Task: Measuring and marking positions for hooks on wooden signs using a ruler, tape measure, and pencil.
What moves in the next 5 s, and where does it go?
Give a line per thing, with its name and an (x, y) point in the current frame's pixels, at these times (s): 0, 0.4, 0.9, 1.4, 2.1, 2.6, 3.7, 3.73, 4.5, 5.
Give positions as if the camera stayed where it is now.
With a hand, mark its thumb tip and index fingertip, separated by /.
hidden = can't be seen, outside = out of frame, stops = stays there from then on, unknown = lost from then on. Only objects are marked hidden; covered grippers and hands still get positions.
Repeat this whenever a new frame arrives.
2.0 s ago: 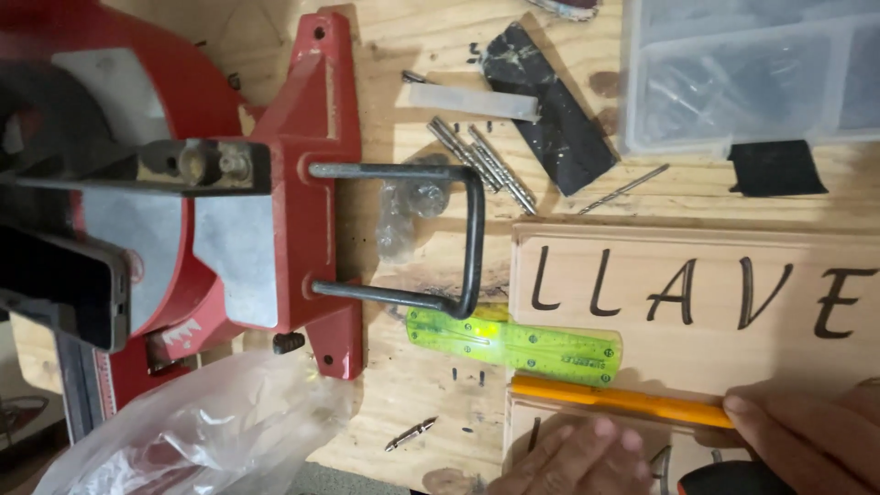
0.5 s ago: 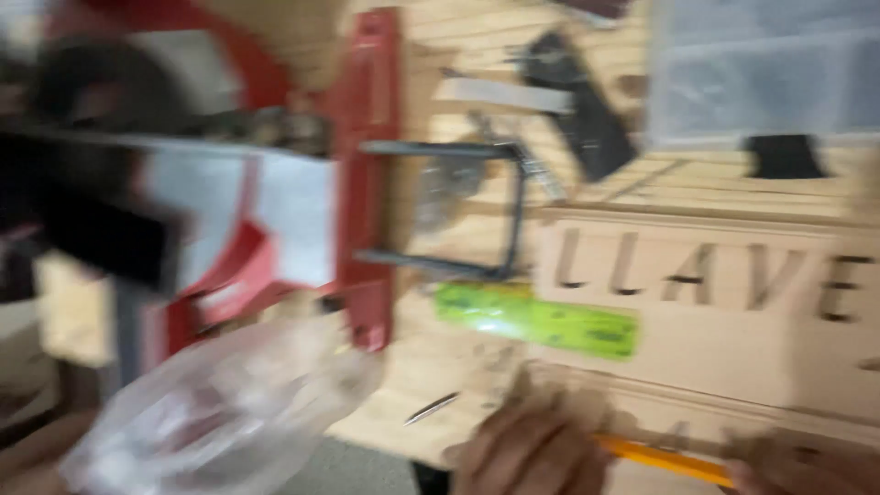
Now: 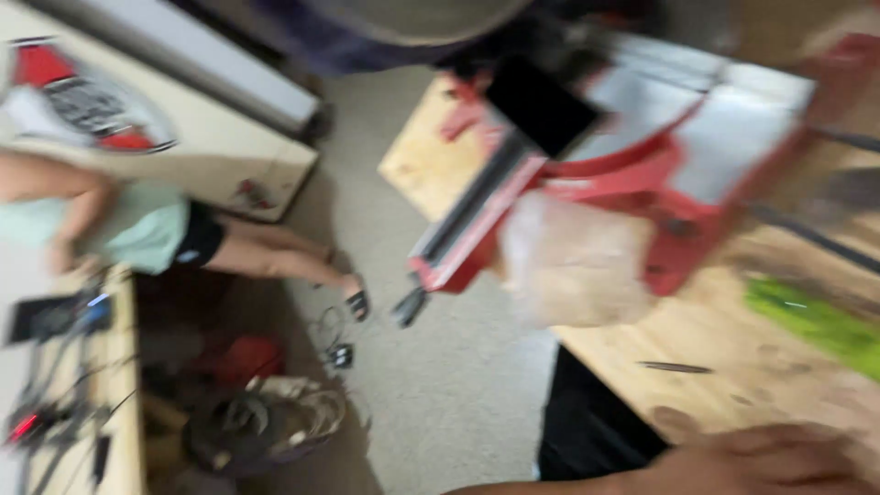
green plastic ruler: (822, 327) (822, 327) (869, 358) (874, 353) outside outside outside stops
left hand: outside/(851, 494) (722, 378)/(738, 371) (796, 343)/(852, 339) (815, 330)/(848, 324) (828, 324)/(869, 310) (820, 328)/(864, 319) (839, 322)/(867, 314) stops

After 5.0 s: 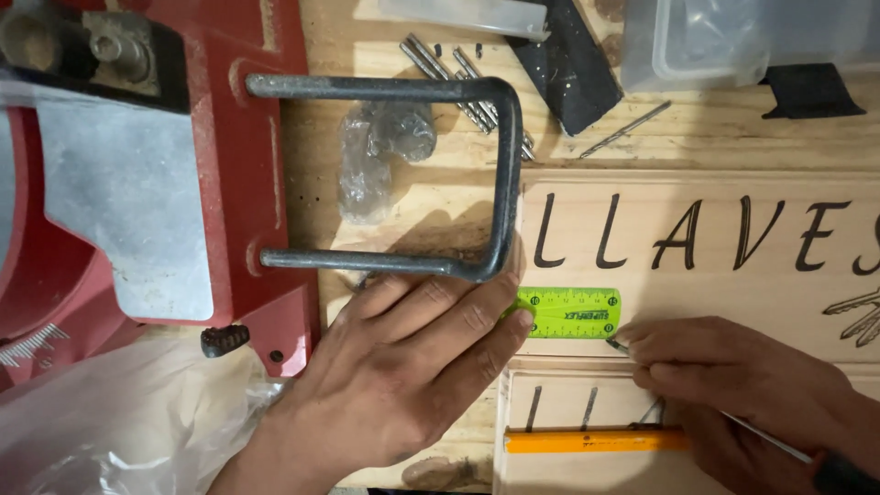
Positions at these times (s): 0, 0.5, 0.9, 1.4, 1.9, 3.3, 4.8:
green plastic ruler: (561, 312) (554, 312) (542, 314) (542, 311) (544, 308) (596, 319) (655, 315)
thin screwdriver with black handle: (773, 441) (761, 467) (772, 433) (760, 435) (757, 432) (866, 428) (842, 406)
left hand: (508, 346)/(522, 316) (512, 336)/(516, 312) (499, 336)/(513, 307) (498, 332)/(508, 309) (495, 332)/(508, 310) (546, 354)/(545, 313) (606, 336)/(617, 289)
right hand: (678, 401)/(643, 370) (666, 415)/(627, 368) (679, 367)/(633, 360) (660, 364)/(642, 370) (661, 371)/(638, 367) (742, 387)/(775, 387) (753, 371)/(783, 383)

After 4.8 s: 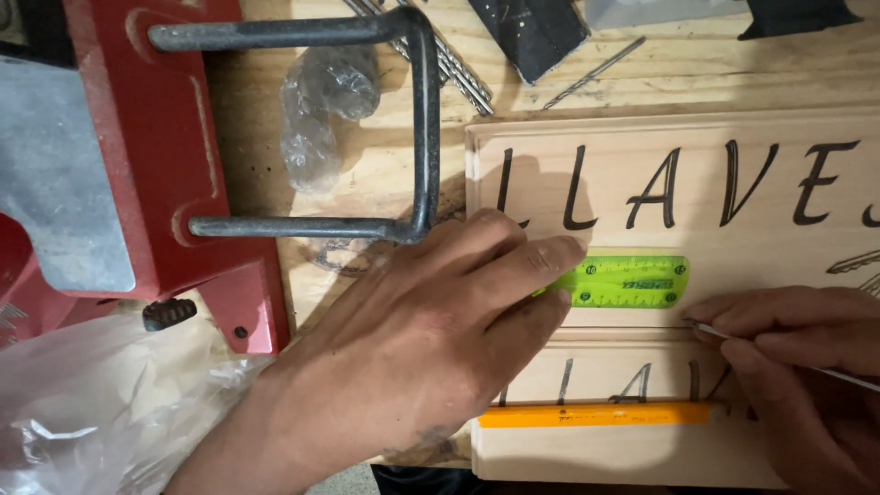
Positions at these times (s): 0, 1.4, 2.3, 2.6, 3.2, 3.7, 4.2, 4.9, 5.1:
green plastic ruler: (612, 281) (612, 277) (608, 276) (607, 275) (615, 277) (614, 277) (613, 275) (656, 286) (723, 283)
thin screwdriver with black handle: (839, 375) (865, 410) (858, 413) (861, 410) (872, 403) (866, 399) (869, 399) outside (823, 340)
left hand: (558, 305)/(573, 254) (546, 316)/(568, 261) (546, 306)/(570, 254) (544, 308)/(568, 252) (515, 338)/(548, 292) (533, 328)/(551, 277) (549, 318)/(559, 254) (592, 334)/(592, 313) (663, 316)/(624, 319)
right hand: (743, 341)/(772, 352) (717, 344)/(718, 337) (716, 331)/(718, 341) (718, 328)/(713, 337) (723, 340)/(701, 337) (727, 338)/(714, 334) (715, 335)/(711, 338) (850, 348)/outside (863, 351)/outside

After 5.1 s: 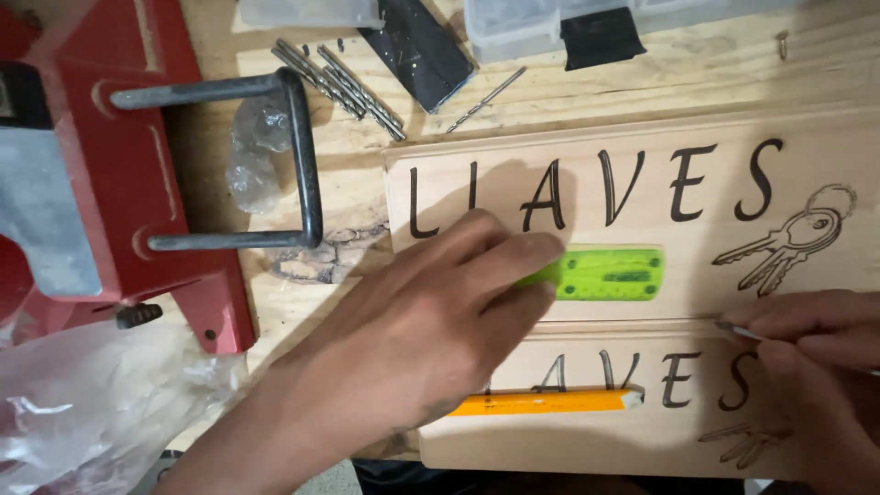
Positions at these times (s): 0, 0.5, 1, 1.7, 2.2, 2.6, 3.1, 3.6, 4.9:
green plastic ruler: (591, 274) (606, 268) (603, 265) (603, 266) (602, 270) (603, 271) (606, 280) (613, 281) (611, 266)
thin screwdriver with black handle: (743, 331) (747, 343) (729, 337) (719, 335) (831, 363) (851, 385) (879, 387) (835, 431) (673, 305)
left hand: (543, 304)/(513, 309) (557, 297)/(567, 249) (555, 294)/(553, 260) (555, 301)/(559, 255) (552, 309)/(564, 253) (549, 313)/(550, 268) (526, 339)/(547, 296) (542, 328)/(559, 289) (538, 317)/(559, 271)
right hand: (778, 340)/(816, 352) (783, 360)/(801, 357) (760, 354)/(791, 347) (738, 346)/(772, 350) (751, 338)/(778, 345) (713, 335)/(743, 340) (726, 330)/(718, 334) (721, 392)/(688, 351) (706, 375)/(684, 331)

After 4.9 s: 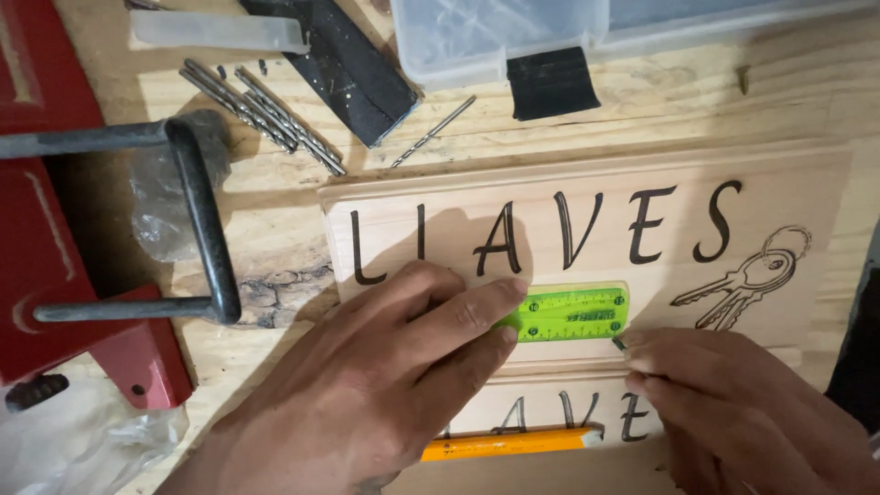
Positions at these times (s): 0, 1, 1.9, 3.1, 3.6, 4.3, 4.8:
green plastic ruler: (557, 313) (661, 318) (671, 307) (666, 312) stops
thin screwdriver with black handle: (622, 345) (875, 397) (867, 396) (876, 401) outside outside outside
left hand: (481, 368)/(502, 320) (610, 350)/(599, 317) (617, 343)/(624, 276) (618, 346)/(600, 307) (573, 363)/(594, 321) (606, 362)/(600, 315) (602, 361)/(593, 325)
right hand: (652, 422)/(633, 373) (754, 345)/(789, 380) (763, 356)/(794, 368) (762, 353)/(797, 367) (742, 362)/(777, 374) (749, 368)/(764, 384) (756, 371)/(765, 384)

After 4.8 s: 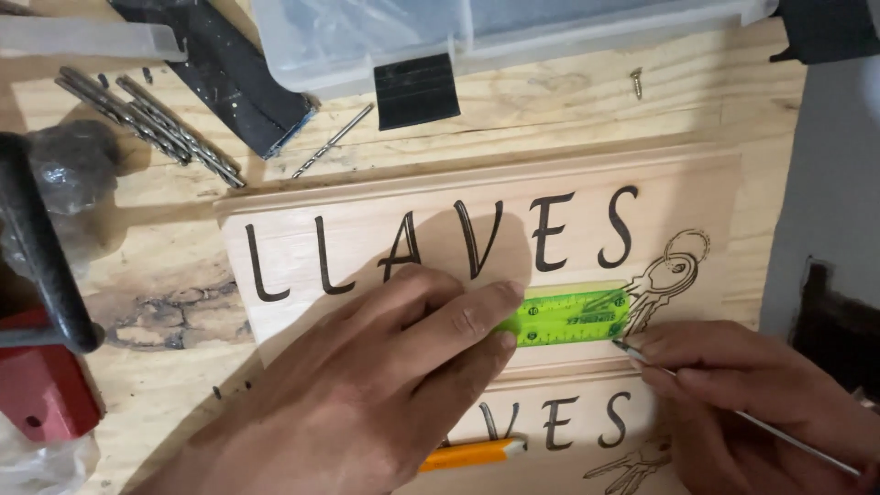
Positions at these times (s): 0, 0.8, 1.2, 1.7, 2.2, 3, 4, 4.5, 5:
green plastic ruler: (557, 316) (558, 320) (557, 316) (610, 317) (659, 312) (666, 307) (668, 308) (663, 312) (355, 193)
thin screwdriver with black handle: (791, 440) (848, 424) outside outside outside (874, 403) (860, 403) (879, 415) outside
left hand: (498, 367)/(493, 329) (472, 404)/(500, 344) (487, 378)/(507, 335) (547, 374)/(542, 355) (606, 354)/(584, 335) (618, 345)/(592, 324) (616, 329)/(581, 331) (601, 339)/(589, 332) (314, 308)/(305, 276)
right hand: (665, 368)/(671, 382) (673, 360)/(695, 360) (779, 367)/(833, 390) (789, 335)/(856, 376) (784, 343)/(852, 361) (766, 328)/(796, 376) (758, 322)/(745, 359) (751, 333)/(796, 376) (721, 394)/(748, 390)

